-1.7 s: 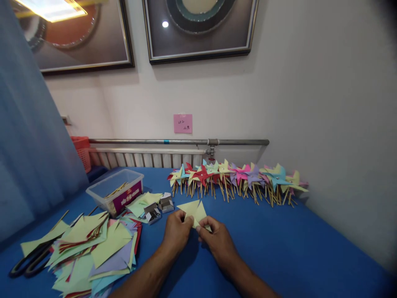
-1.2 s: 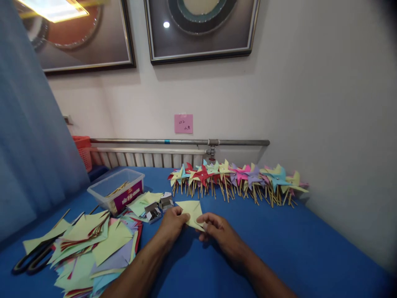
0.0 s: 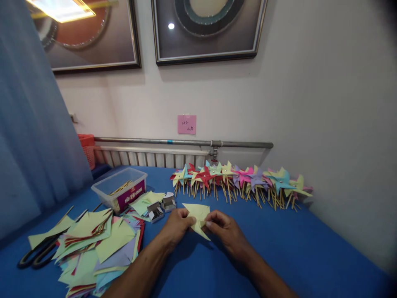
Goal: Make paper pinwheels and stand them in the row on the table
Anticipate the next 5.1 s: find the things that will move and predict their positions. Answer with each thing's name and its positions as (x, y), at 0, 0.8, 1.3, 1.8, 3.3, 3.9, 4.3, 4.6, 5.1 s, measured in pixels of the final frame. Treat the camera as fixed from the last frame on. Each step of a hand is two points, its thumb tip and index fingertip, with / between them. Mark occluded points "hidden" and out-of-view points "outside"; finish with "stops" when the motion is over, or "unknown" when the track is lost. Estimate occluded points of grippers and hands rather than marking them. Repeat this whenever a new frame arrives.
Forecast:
pale yellow paper pinwheel: (198, 218) (201, 219) (202, 220) (203, 221) (202, 223) (204, 228) stops
left hand: (197, 218)/(194, 223) (205, 221)/(198, 227) (209, 221)/(200, 227) (202, 221)/(199, 225) (203, 222)/(197, 226) (204, 225)/(200, 228) stops
right hand: (206, 221)/(206, 224) (203, 220)/(205, 221) (204, 221)/(206, 221) (208, 217)/(211, 203) (205, 218)/(206, 219) (203, 220)/(204, 221) (205, 221)/(203, 212) (202, 221)/(203, 214) (203, 221)/(205, 219)

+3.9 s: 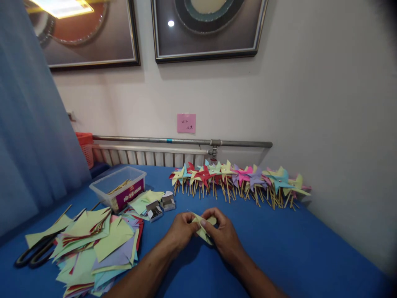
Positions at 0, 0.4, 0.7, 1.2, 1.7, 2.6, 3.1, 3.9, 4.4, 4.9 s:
left hand: (203, 224)/(199, 227) (201, 225)/(198, 227) (201, 226)/(199, 228) (202, 224)/(199, 228) (200, 214)/(194, 222) (201, 217)/(197, 220) (204, 219)/(198, 223) (202, 219)/(195, 222) (192, 212)/(190, 218) (153, 211)/(153, 214)
right hand: (202, 219)/(203, 220) (203, 220)/(202, 211) (200, 220)/(202, 213) (202, 220)/(204, 218) (204, 214)/(203, 210) (201, 216)/(202, 215) (200, 216)/(200, 216) (199, 218)/(198, 219) (200, 217)/(199, 217) (202, 216)/(202, 217)

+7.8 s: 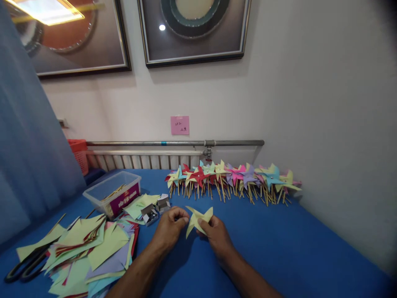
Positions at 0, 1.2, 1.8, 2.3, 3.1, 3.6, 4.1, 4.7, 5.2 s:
small metal pin: (184, 218) (191, 220) (192, 222) (192, 222) hidden hidden (194, 220) hidden hidden
left hand: (186, 219)/(189, 221) (196, 219)/(194, 222) (194, 220)/(193, 223) (193, 221)/(193, 225) (191, 222)/(194, 225) (191, 222)/(191, 223) (192, 218)/(190, 215) (198, 222)/(189, 225) (195, 224)/(191, 226)
right hand: (196, 217)/(197, 218) (194, 218)/(193, 217) (193, 220)/(192, 219) (192, 220)/(193, 220) (192, 221)/(192, 218) (192, 221)/(191, 217) (194, 218)/(193, 214) (192, 220)/(191, 220) (192, 221)/(188, 221)

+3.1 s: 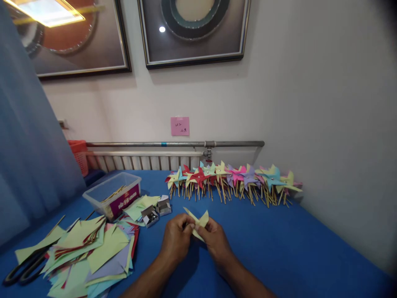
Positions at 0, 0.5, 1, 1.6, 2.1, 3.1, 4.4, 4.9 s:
left hand: (192, 224)/(195, 227) (191, 224)/(192, 225) (193, 220)/(190, 217) (198, 224)/(190, 227) (196, 226)/(192, 227) (194, 216)/(191, 228) (130, 179)/(129, 182) unknown

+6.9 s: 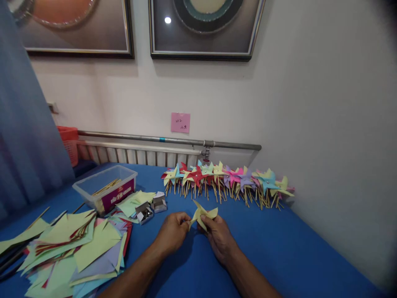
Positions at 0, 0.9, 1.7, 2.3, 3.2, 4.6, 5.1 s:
pale yellow paper pinwheel: (202, 215) (201, 216) (202, 215) (204, 214) (203, 214) (186, 197) (185, 196)
left hand: (188, 224)/(192, 228) (188, 223)/(192, 228) (188, 224)/(192, 227) (189, 224)/(192, 231) (190, 224)/(192, 231) (191, 217)/(187, 221) (192, 217)/(186, 223)
right hand: (199, 214)/(203, 213) (199, 213)/(201, 213) (199, 214)/(201, 213) (201, 213)/(203, 213) (201, 213)/(204, 210) (192, 224)/(193, 231) (192, 230)/(190, 235)

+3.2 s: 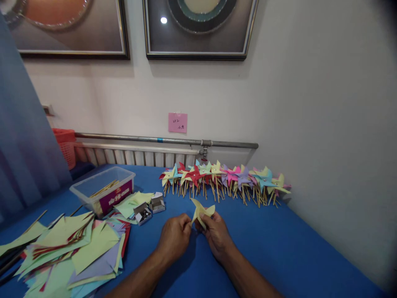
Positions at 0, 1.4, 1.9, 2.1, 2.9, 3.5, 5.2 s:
pale yellow paper pinwheel: (200, 213) (183, 197) (183, 196) (185, 195) (227, 171) (229, 175) (229, 175)
thin wooden stick: (192, 222) (186, 220) (187, 219) (189, 219) (230, 188) (231, 190) hidden
left hand: (188, 223)/(190, 230) (189, 217)/(185, 220) (190, 216)/(184, 222) (191, 217)/(187, 223) (190, 230)/(191, 235) (190, 233)/(192, 237) unknown
right hand: (199, 212)/(202, 209) (190, 223)/(191, 230) (190, 229)/(188, 234) (192, 227)/(191, 232) (228, 191)/(226, 195) (227, 198)/(226, 200) unknown

